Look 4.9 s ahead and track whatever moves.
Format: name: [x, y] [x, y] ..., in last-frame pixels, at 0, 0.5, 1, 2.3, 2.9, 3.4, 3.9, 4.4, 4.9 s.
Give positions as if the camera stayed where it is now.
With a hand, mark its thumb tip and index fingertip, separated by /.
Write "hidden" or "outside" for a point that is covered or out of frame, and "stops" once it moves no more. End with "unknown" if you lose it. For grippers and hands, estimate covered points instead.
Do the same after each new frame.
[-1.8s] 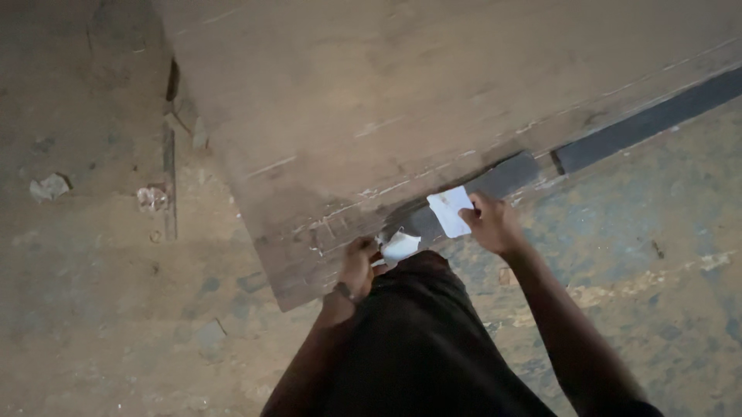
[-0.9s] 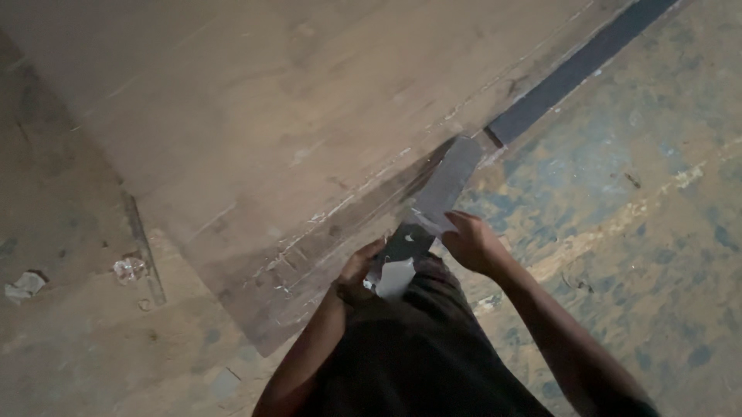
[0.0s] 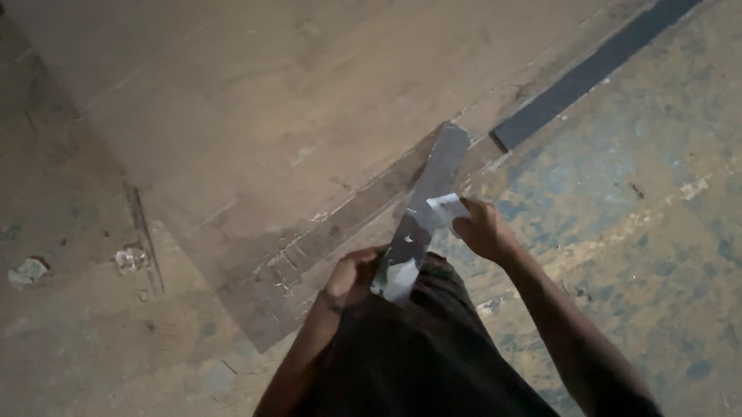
short dark grey laminate strip: [424, 208] [430, 186] [439, 188] [409, 206] [408, 200] [404, 197] [369, 183] [340, 174] [321, 164]
white glue spreader card: [448, 208] [424, 186] [392, 216] [467, 277] [425, 298] [409, 244] [472, 265] [418, 259] [440, 283]
left hand: [375, 254]/[397, 248] [364, 261]/[371, 256] [358, 244]/[372, 240] [377, 215]/[416, 221] [382, 209]/[420, 211] [380, 209]/[411, 208] [360, 200]/[378, 186] [353, 202]/[361, 186] [344, 201]/[343, 180]
right hand: [460, 218]/[447, 206] [431, 200]/[429, 193] [395, 228]/[397, 226] [463, 292]/[448, 286] [423, 305]/[421, 281] [432, 248]/[418, 241] [470, 273]/[458, 269] [409, 269]/[426, 242] [435, 294]/[434, 268]

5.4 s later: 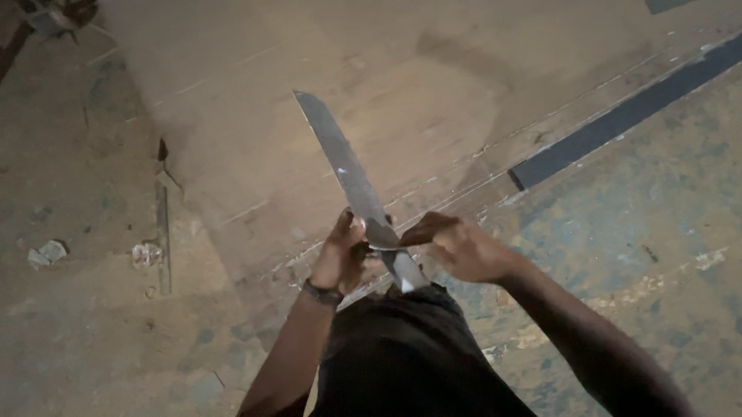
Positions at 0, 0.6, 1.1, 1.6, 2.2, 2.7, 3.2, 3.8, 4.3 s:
short dark grey laminate strip: [358, 191] [304, 206] [287, 193] [328, 156] [314, 147] [305, 158] [352, 168] [327, 174] [369, 176]
white glue spreader card: [391, 248] [417, 244] [469, 236] [470, 241] [407, 273] [464, 270] [418, 271] [411, 308] [442, 276]
left hand: [360, 220]/[370, 208] [336, 211]/[335, 215] [313, 199]/[315, 196] [328, 210]/[355, 187] [356, 208]/[335, 189] [309, 204]/[324, 177] [355, 218]/[363, 193] [345, 213]/[344, 196] [341, 218]/[375, 197]
right hand: [433, 246]/[406, 245] [425, 246]/[416, 245] [478, 246]/[472, 236] [478, 250]/[469, 235] [426, 271]/[407, 266] [474, 280]/[460, 258] [433, 275]/[421, 274] [433, 311]/[421, 301] [458, 280]/[442, 267]

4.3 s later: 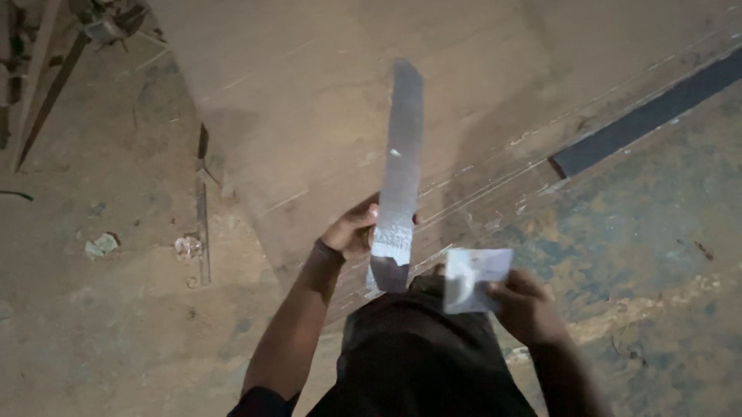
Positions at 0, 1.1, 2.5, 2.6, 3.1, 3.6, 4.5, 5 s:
short dark grey laminate strip: [402, 171] [424, 199] [381, 216] [372, 219] [308, 311] stops
white glue spreader card: [477, 280] [487, 296] [580, 304] [589, 313] [610, 330] [636, 329] outside outside
left hand: [373, 211]/[410, 193] [380, 237]/[413, 222] [307, 217]/[312, 226] [314, 213]/[318, 226] [422, 197]/[418, 204] [510, 223]/[505, 218] [601, 216]/[593, 199] [594, 112]/[591, 93]
right hand: [494, 286]/[478, 271] [498, 301]/[483, 291] [592, 312]/[584, 290] [602, 322]/[596, 300] [619, 341]/[619, 319] [643, 342]/[640, 321] outside outside

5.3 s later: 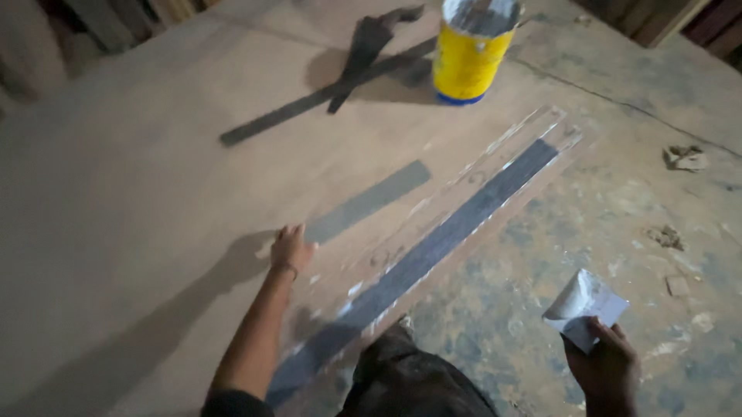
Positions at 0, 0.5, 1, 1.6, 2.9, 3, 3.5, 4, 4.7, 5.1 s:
white glue spreader card: [584, 309] [550, 253] [460, 187] [334, 232] outside outside outside outside outside outside
short grey-green laminate strip: [366, 203] [368, 222] [208, 280] outside outside outside outside outside outside outside
left hand: [313, 247]/[300, 229] [316, 282]/[307, 275] [289, 381]/[292, 351] outside outside outside outside outside outside outside
right hand: [572, 328]/[589, 320] [568, 262]/[556, 254] [461, 187]/[453, 185] [338, 226]/[336, 227] outside outside outside outside outside outside

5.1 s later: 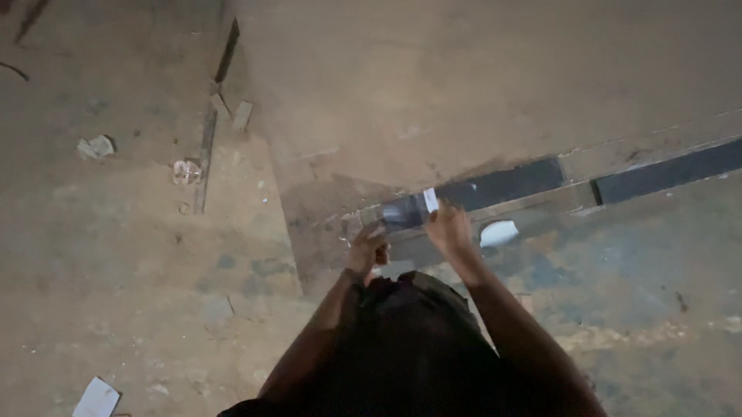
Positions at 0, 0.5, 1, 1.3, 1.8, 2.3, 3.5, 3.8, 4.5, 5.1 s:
short dark grey laminate strip: [473, 192] [459, 180] [438, 162] [447, 176] [460, 179] [451, 172] [485, 180] [491, 182] [510, 190] [504, 186]
white glue spreader card: [431, 200] [402, 211] [398, 224] [417, 222] [401, 219] [450, 213] [458, 187] [436, 204] [438, 215] [432, 214]
left hand: [381, 236]/[383, 226] [378, 229]/[385, 228] [364, 226]/[372, 229] [371, 216]/[384, 221] [370, 206]/[399, 221] [367, 217]/[373, 217] [365, 213]/[371, 211] [377, 220]/[381, 211] [390, 224]/[397, 220] [394, 224]/[398, 218]
right hand: [433, 212]/[436, 207] [404, 218]/[406, 220] [409, 226]/[407, 219] [429, 227]/[429, 217] [421, 228]/[416, 233] [454, 221]/[451, 219] [460, 207]/[461, 202] [439, 219]/[442, 214] [451, 228]/[445, 221] [434, 223]/[436, 224]

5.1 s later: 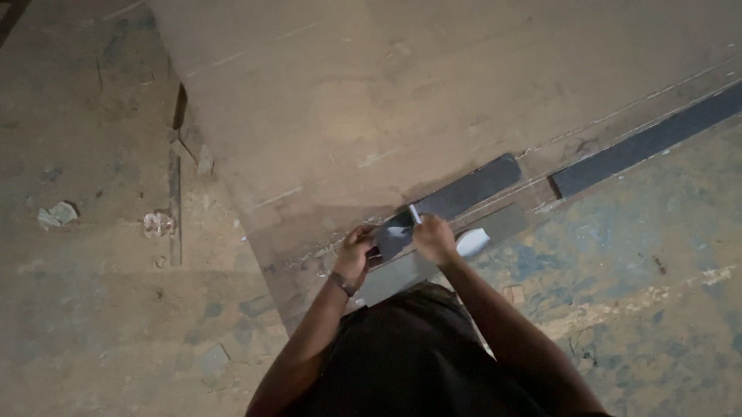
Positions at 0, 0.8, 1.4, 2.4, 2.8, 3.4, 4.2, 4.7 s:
short dark grey laminate strip: [450, 202] [452, 198] [449, 200] [447, 197] [443, 196] [440, 194] [432, 201] [455, 206]
white glue spreader card: [415, 215] [398, 262] [424, 222] [433, 220] [422, 220] [403, 231] [392, 282] [528, 242]
left hand: [373, 236]/[377, 228] [372, 225]/[383, 227] [372, 225]/[380, 224] [375, 232]/[381, 227] [373, 235]/[382, 228] [378, 224]/[391, 229] [392, 217]/[426, 225] [413, 218]/[447, 228]
right hand: [418, 224]/[420, 224] [419, 264]/[404, 261] [433, 239]/[428, 232] [450, 244]/[447, 231] [434, 234]/[431, 229] [419, 235]/[412, 238] [412, 280]/[400, 280] [534, 252]/[528, 252]

